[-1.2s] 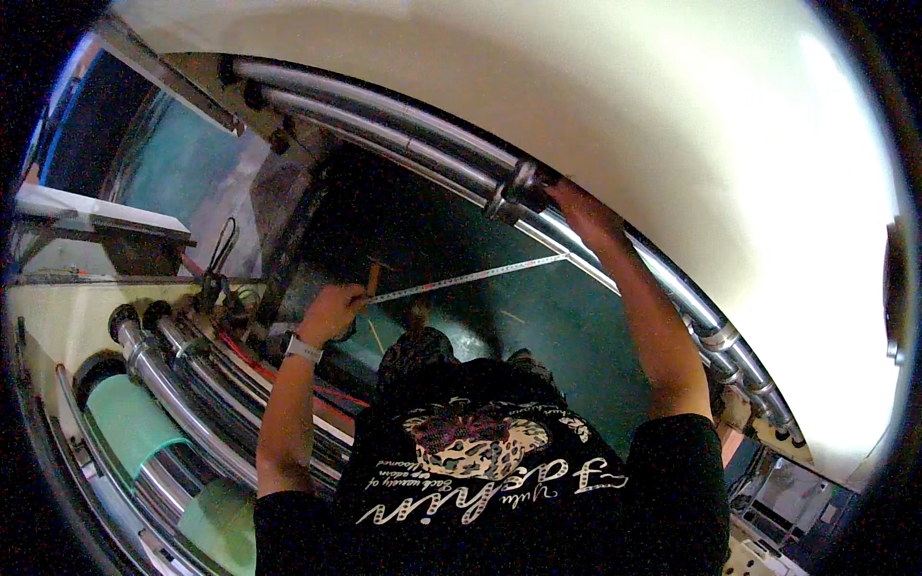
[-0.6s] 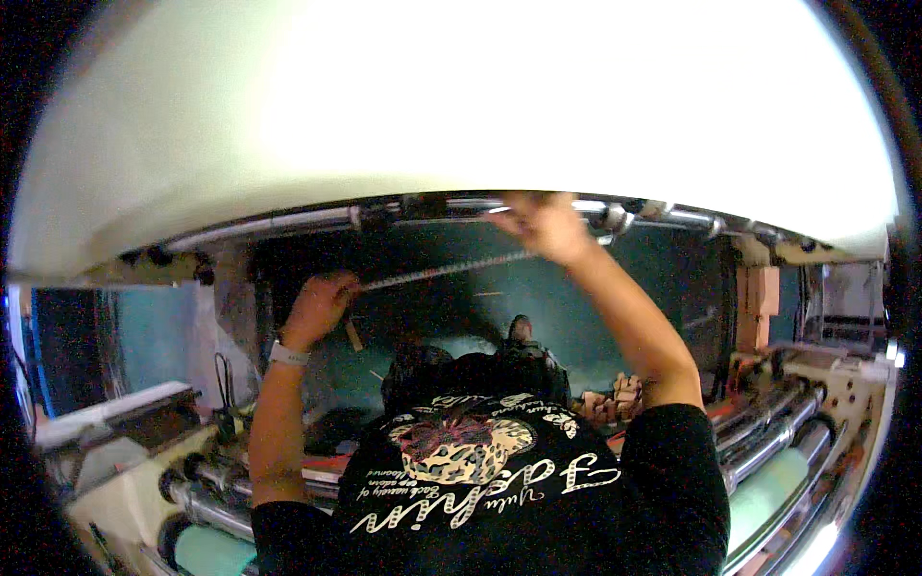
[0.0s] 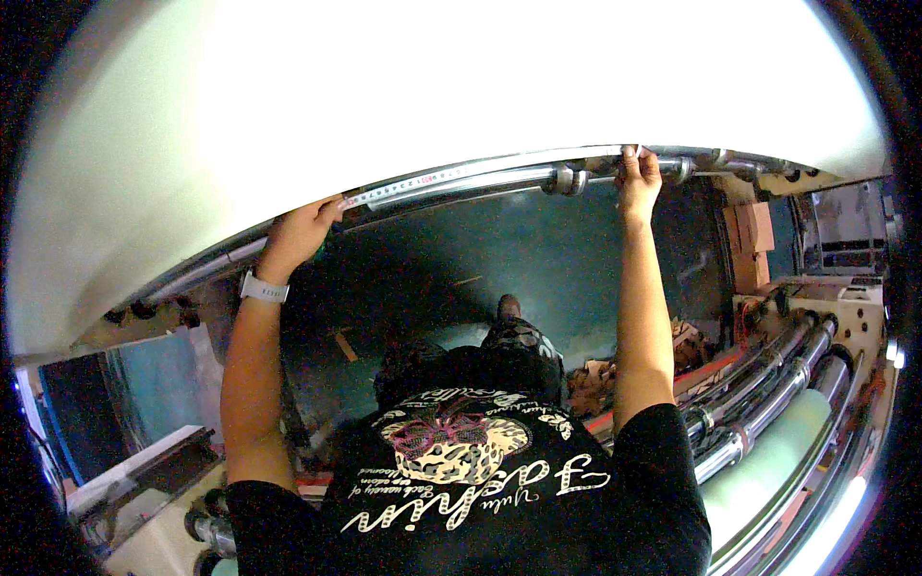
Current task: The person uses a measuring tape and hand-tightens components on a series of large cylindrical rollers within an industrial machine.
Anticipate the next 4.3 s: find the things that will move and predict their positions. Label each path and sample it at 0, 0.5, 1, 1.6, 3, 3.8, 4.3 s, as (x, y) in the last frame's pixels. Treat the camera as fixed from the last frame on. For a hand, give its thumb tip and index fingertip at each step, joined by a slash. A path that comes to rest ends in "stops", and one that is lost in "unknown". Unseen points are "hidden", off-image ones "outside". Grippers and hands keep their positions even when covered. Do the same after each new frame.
measuring tape: (468, 168) (445, 180) (454, 170) (459, 164) (450, 145) stops
dark metal shaft collar: (319, 215) (319, 215) (319, 215) (316, 213) (286, 223) (287, 219) (291, 215)
left hand: (338, 204)/(337, 204) (328, 217)/(327, 215) (345, 217)/(322, 170) (356, 217)/(331, 165) (332, 205)/(311, 141) stops
right hand: (629, 147)/(628, 152) (639, 146)/(637, 145) (645, 143)/(646, 150) (644, 142)/(645, 152) (667, 133)/(667, 141) stops

